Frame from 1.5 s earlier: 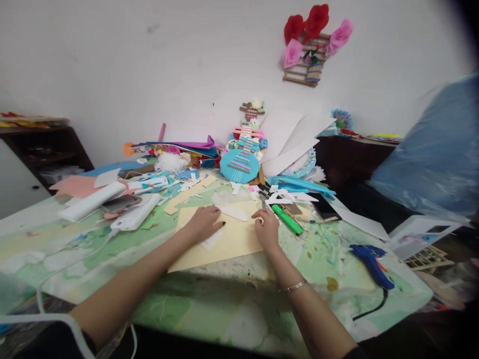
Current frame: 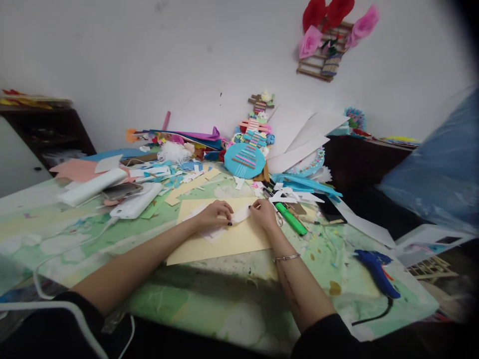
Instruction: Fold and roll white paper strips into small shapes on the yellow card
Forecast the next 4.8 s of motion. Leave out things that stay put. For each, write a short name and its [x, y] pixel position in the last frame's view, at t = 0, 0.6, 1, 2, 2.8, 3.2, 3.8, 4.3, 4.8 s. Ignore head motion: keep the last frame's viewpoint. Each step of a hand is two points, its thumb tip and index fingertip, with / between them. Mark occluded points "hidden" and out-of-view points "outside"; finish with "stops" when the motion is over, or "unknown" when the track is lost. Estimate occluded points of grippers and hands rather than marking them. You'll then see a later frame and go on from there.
left hand: [232, 223]/[228, 222] [225, 206]/[222, 206] [225, 204]/[221, 203] [220, 211]/[222, 213] [222, 213]/[225, 215] [222, 214]/[224, 214] stops
right hand: [253, 207]/[254, 209] [251, 204]/[252, 204] [251, 209]/[250, 203] [251, 213]/[246, 210] stops

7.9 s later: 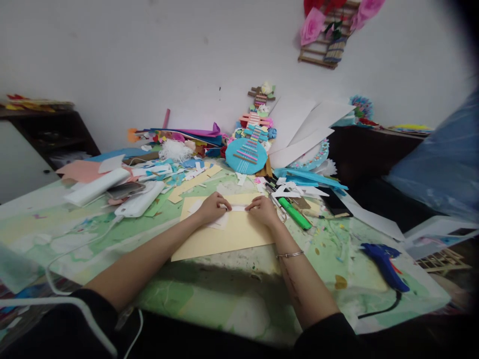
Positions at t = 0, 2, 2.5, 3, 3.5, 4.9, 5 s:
left hand: [223, 209]/[231, 209] [228, 211]/[227, 215] [234, 211]/[235, 210] [231, 209]/[230, 212] [225, 206]/[228, 209] stops

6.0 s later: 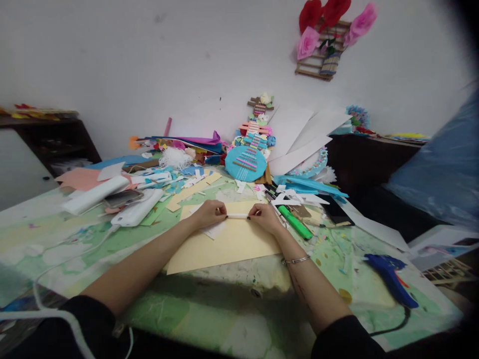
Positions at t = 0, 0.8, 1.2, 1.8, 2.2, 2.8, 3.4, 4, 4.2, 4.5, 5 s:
left hand: [224, 216]/[224, 216] [228, 216]/[230, 218] [231, 217]/[233, 219] [234, 217]/[235, 219] [234, 217]/[234, 217] [234, 216]/[235, 210] [232, 212]/[231, 211] [233, 215]/[234, 212] [235, 217]/[236, 218] [232, 215]/[234, 216] [231, 212]/[232, 214]
right hand: [252, 217]/[250, 217] [252, 218]/[246, 216] [245, 219]/[242, 218] [242, 220]/[239, 220] [245, 217]/[242, 217] [245, 215]/[243, 215] [244, 215]/[242, 213] [244, 216]/[241, 217] [240, 218]/[238, 219] [244, 217]/[241, 215] [248, 214]/[245, 213]

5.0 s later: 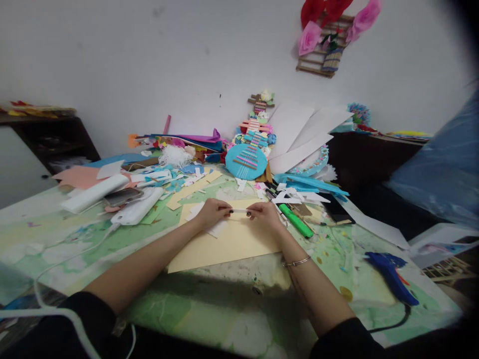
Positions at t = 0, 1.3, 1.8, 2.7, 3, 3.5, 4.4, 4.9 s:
white paper strip, folded narrow: [239, 210] [240, 208] [240, 208] [240, 212] [240, 215] [238, 214] [242, 206] [209, 187]
left hand: [231, 210]/[233, 212] [226, 207]/[228, 210] [227, 206]/[228, 211] [230, 211]/[230, 216] [236, 216]/[234, 218] [235, 217]/[234, 221] [225, 203]/[227, 204] [200, 191]/[206, 190]
right hand: [249, 212]/[245, 211] [255, 209]/[251, 210] [255, 209]/[251, 209] [247, 215]/[247, 209] [247, 217]/[244, 215] [244, 218]/[239, 217] [258, 207]/[252, 204] [255, 206]/[252, 208]

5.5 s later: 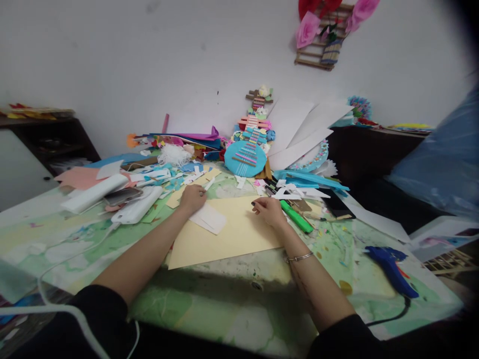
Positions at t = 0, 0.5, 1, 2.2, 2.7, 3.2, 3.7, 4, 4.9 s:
white paper strip: [210, 217] [210, 217] [210, 217] [217, 213] [241, 215] [241, 197] [238, 206] stops
left hand: [203, 194]/[207, 193] [206, 193]/[210, 187] [203, 190]/[204, 187] [221, 200]/[217, 198] [236, 207]/[234, 203] [234, 209]/[237, 207] [234, 214]/[236, 214] [234, 220]/[237, 220] [234, 217]/[236, 215]
right hand: [254, 204]/[252, 207] [254, 204]/[253, 209] [255, 204]/[252, 210] [248, 209]/[243, 201] [243, 206]/[240, 205] [244, 209]/[240, 202] [247, 216]/[241, 215] [247, 217]/[244, 218] [247, 217]/[241, 219]

